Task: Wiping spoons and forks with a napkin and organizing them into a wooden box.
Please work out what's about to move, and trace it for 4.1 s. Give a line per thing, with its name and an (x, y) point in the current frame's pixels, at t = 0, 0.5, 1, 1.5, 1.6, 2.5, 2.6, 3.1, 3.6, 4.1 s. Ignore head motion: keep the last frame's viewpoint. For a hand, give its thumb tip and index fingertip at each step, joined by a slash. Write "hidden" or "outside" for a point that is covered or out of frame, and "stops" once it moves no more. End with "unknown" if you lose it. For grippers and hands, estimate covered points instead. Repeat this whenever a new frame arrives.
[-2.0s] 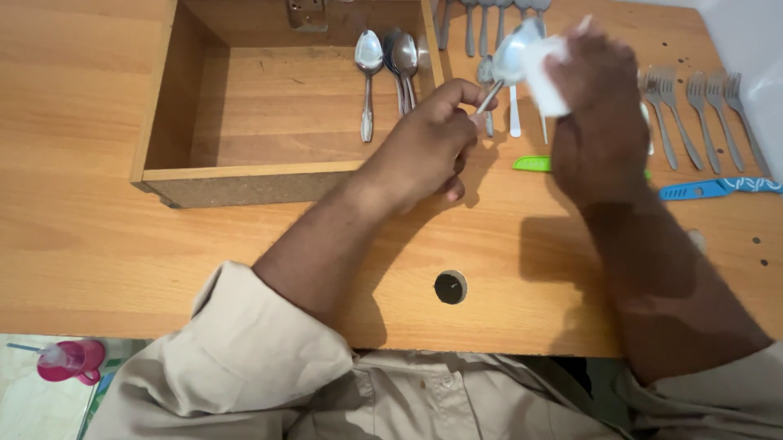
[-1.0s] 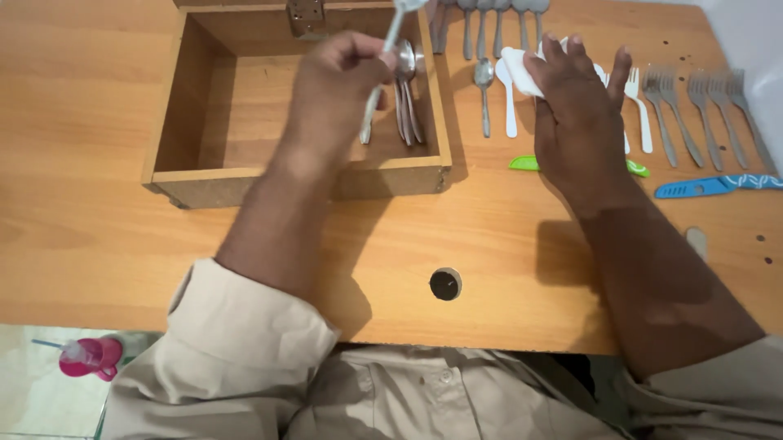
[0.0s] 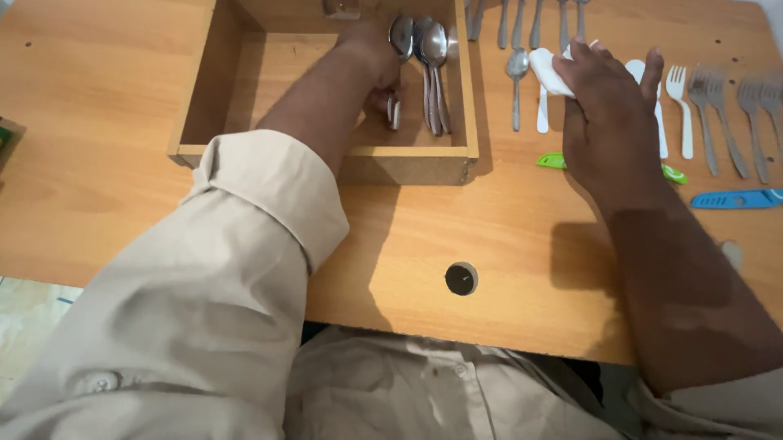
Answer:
white paper napkin: (552, 72) (549, 74) (547, 75) (545, 76) (545, 75) (545, 79) (546, 79) (549, 72) (510, 130) (494, 158)
left hand: (387, 84)/(398, 32) (399, 87)/(394, 79) (400, 76)/(400, 54) (397, 64)/(396, 60) (399, 60)/(397, 53) (396, 64)/(398, 61) (396, 66)/(396, 63) (402, 10)/(390, 14) (505, 147)/(504, 114) (487, 163)/(482, 149)
right hand: (574, 103)/(555, 65) (570, 103)/(554, 70) (570, 106)/(554, 73) (565, 106)/(551, 75) (567, 105)/(550, 75) (568, 105)/(550, 78) (568, 104)/(552, 76) (571, 96)/(565, 65) (525, 142)/(523, 119) (590, 77)/(580, 79)

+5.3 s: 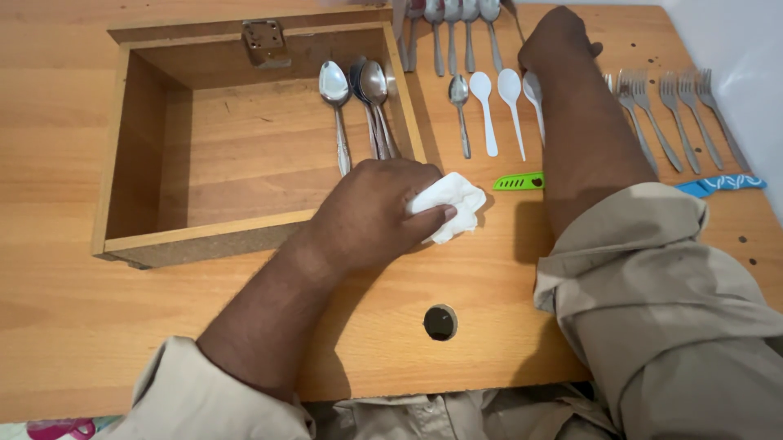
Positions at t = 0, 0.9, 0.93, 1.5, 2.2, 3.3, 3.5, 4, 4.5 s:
white paper napkin: (449, 205) (441, 191) (443, 194) (446, 223) (479, 161) stops
metal spoon: (516, 21) (449, 85) (443, 92) (410, 138) (404, 117) (439, 148) stops
left hand: (441, 213)/(434, 203) (441, 197)/(430, 191) (443, 199)/(432, 193) (422, 157)/(428, 175) (396, 152)/(417, 112) (421, 177)/(448, 150) stops
right hand: (531, 65)/(544, 52) (489, 166)/(491, 163) (484, 174)/(483, 169) (461, 204)/(454, 196) (495, 176)/(496, 145) (517, 178)/(487, 155) (513, 181)/(486, 158) stops

